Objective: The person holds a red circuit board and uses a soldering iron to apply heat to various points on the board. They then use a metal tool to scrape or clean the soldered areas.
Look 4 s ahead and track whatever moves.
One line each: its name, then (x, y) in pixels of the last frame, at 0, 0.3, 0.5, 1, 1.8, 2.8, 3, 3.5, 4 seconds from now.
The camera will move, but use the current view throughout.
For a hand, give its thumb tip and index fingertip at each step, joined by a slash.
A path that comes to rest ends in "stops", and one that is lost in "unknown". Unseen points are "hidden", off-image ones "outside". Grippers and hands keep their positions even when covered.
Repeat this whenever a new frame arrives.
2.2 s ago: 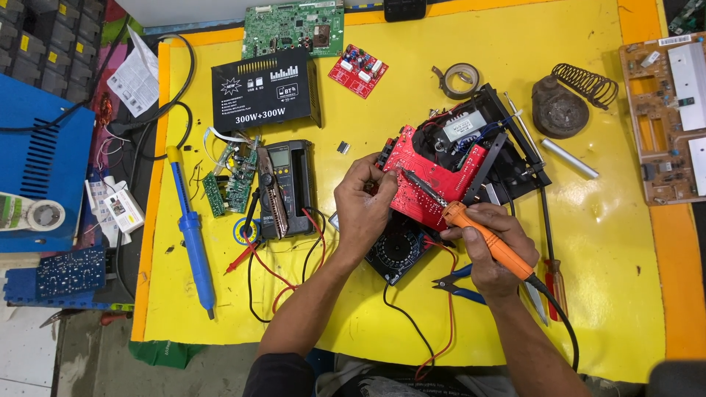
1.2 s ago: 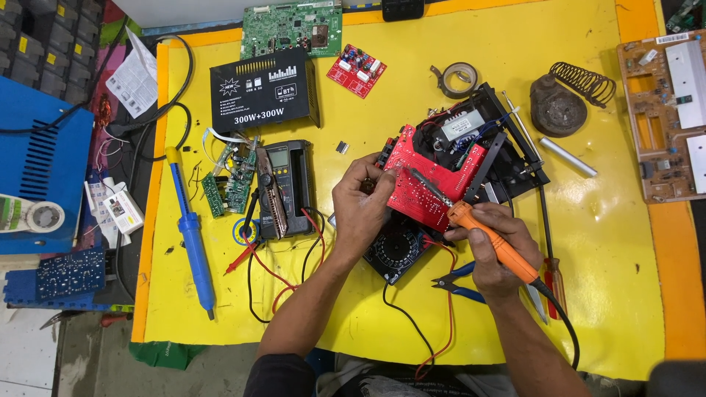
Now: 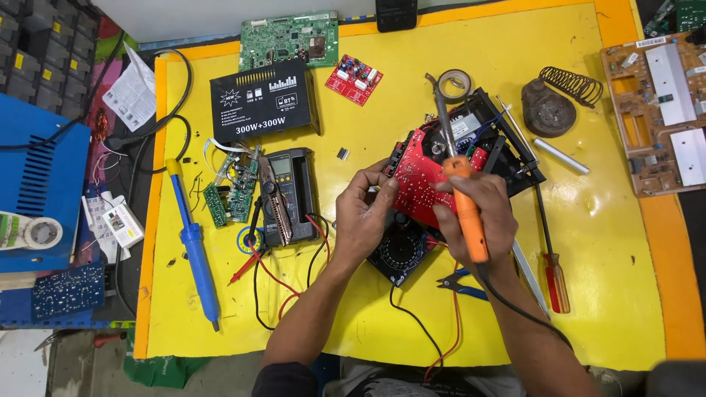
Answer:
orange soldering iron: (463, 193) (477, 243) (473, 252) (468, 250) (464, 249) stops
right hand: (437, 203)/(452, 178) (461, 250)/(473, 236) (457, 253)/(462, 243) (451, 252)/(453, 240) (449, 252)/(449, 238) (451, 251)/(452, 236) (450, 251)/(452, 236) (449, 252)/(452, 238) (445, 250)/(449, 235)

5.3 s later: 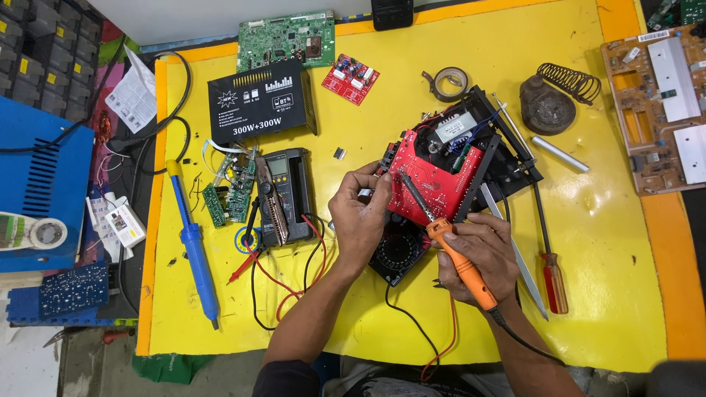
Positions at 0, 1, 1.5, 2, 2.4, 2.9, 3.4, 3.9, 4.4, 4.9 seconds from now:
orange soldering iron: (453, 249) (451, 246) (477, 228) (406, 184) (429, 161) (507, 186) (496, 187) (503, 190) (501, 183) (480, 173)
large red circuit board: (426, 186) (428, 187) (422, 189) (410, 188) (411, 189) (423, 188) (425, 187) (424, 187) (423, 186) (418, 184)
right hand: (440, 252)/(442, 236) (439, 249)/(441, 232) (462, 232)/(468, 212) (391, 188)/(390, 175) (407, 173)/(407, 148) (506, 173)/(505, 182) (492, 174)/(491, 179) (504, 176)/(505, 184) (497, 178)/(495, 167) (460, 180)/(468, 160)

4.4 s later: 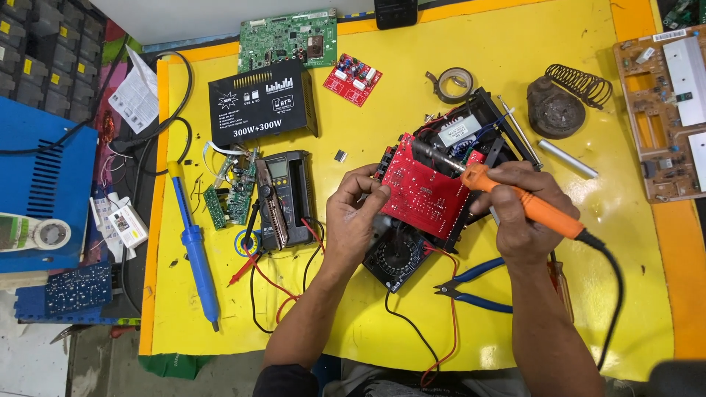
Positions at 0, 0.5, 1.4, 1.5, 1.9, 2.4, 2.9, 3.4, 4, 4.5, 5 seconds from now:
orange soldering iron: (503, 192) (481, 182) (469, 175) (469, 176) (471, 177) (471, 178) (495, 180) (525, 215) (507, 217) (506, 216) (512, 217)
left hand: (385, 188)/(385, 194) (381, 188)/(377, 191) (380, 175)/(380, 176) (388, 175)/(382, 172) (397, 177)/(390, 156) (396, 177)/(383, 154) (398, 179)/(384, 155) (395, 179)/(388, 156) stops
right hand: (499, 187)/(497, 175) (460, 189)/(469, 168) (441, 195)/(455, 166) (442, 196)/(455, 169) (445, 196)/(457, 169) (446, 196)/(458, 170) (466, 196)/(482, 171) (522, 211)/(521, 201) (502, 209)/(502, 203) (501, 209)/(498, 202) (509, 211)/(506, 201)

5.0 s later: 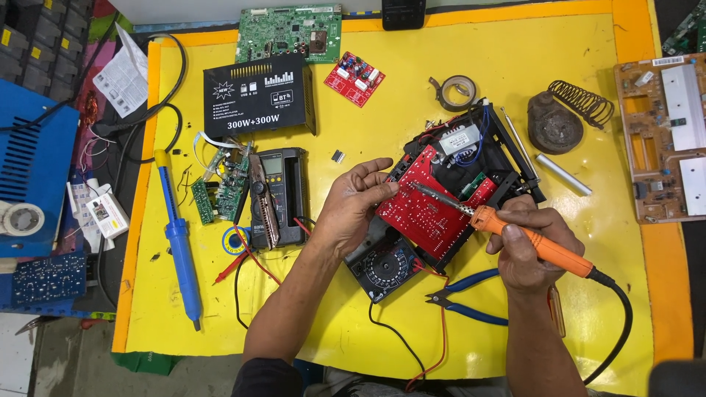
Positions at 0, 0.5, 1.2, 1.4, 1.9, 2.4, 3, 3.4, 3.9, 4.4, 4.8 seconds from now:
orange soldering iron: (512, 232) (510, 232) (509, 231) (508, 231) (529, 231) (511, 230) (493, 218) (483, 215) (462, 202) stops
left hand: (396, 187)/(392, 161) (395, 187)/(390, 160) (396, 188)/(391, 162) (396, 188)/(392, 162) (397, 188)/(393, 162) (394, 185)/(386, 157) (393, 187)/(389, 161) (387, 190)/(386, 162) (390, 198)/(387, 164) (387, 193)/(387, 173) (368, 218)/(374, 201)
right hand: (510, 226)/(507, 216) (508, 224)/(505, 217) (508, 223)/(504, 217) (508, 223)/(504, 217) (531, 227)/(526, 221) (507, 223)/(503, 214) (486, 218)/(488, 205) (474, 218)/(477, 200) (435, 215)/(449, 189) (427, 217)/(452, 185) (428, 220)/(451, 187)

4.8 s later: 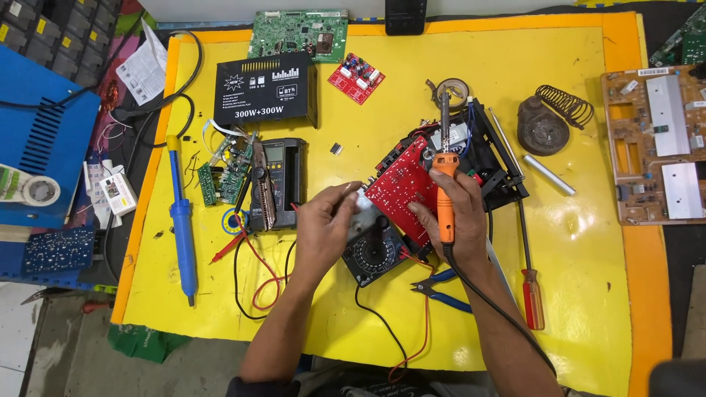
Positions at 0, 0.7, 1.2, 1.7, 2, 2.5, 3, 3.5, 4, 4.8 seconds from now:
orange soldering iron: (445, 184) (445, 185) (444, 192) (476, 180) (508, 216) (492, 215) (491, 210) stops
left hand: (355, 198)/(361, 184) (369, 199)/(370, 190) (389, 202)/(392, 200) (380, 202)/(382, 206) (383, 205)/(382, 211) stops
right hand: (412, 205)/(433, 172) (412, 205)/(433, 172) (418, 198)/(432, 181) (457, 178)/(466, 168) (509, 205)/(496, 206) (492, 206)/(484, 208) (492, 199)/(486, 202) stops

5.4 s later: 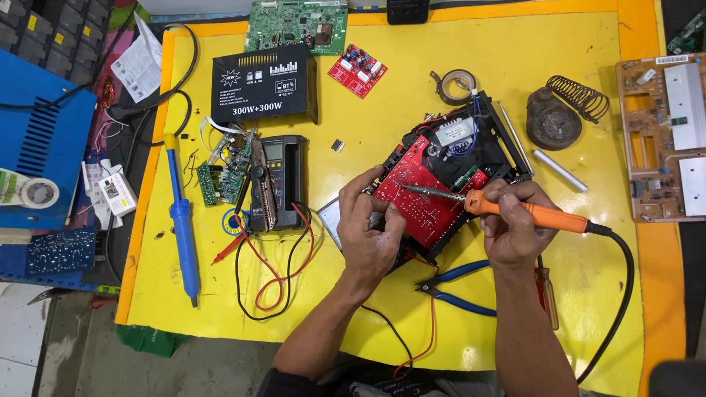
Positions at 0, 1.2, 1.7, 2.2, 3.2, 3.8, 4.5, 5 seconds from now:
orange soldering iron: (503, 208) (500, 209) (501, 207) (496, 206) (445, 206) (520, 202) (513, 193) (512, 183)
large red circuit board: (421, 195) (422, 195) (421, 195) (420, 195) (410, 187) (429, 197) stops
left hand: (391, 206)/(393, 208) (392, 206)/(392, 210) (391, 204)/(392, 207) (389, 203)/(390, 208) (410, 213)/(411, 207) (392, 196)/(390, 203) stops
right hand: (505, 197)/(498, 198) (501, 197)/(495, 198) (503, 195)/(497, 196) (498, 195)/(491, 195) (418, 207)/(425, 196) (514, 197)/(512, 188) (506, 189)/(504, 183) (505, 175)/(504, 178)

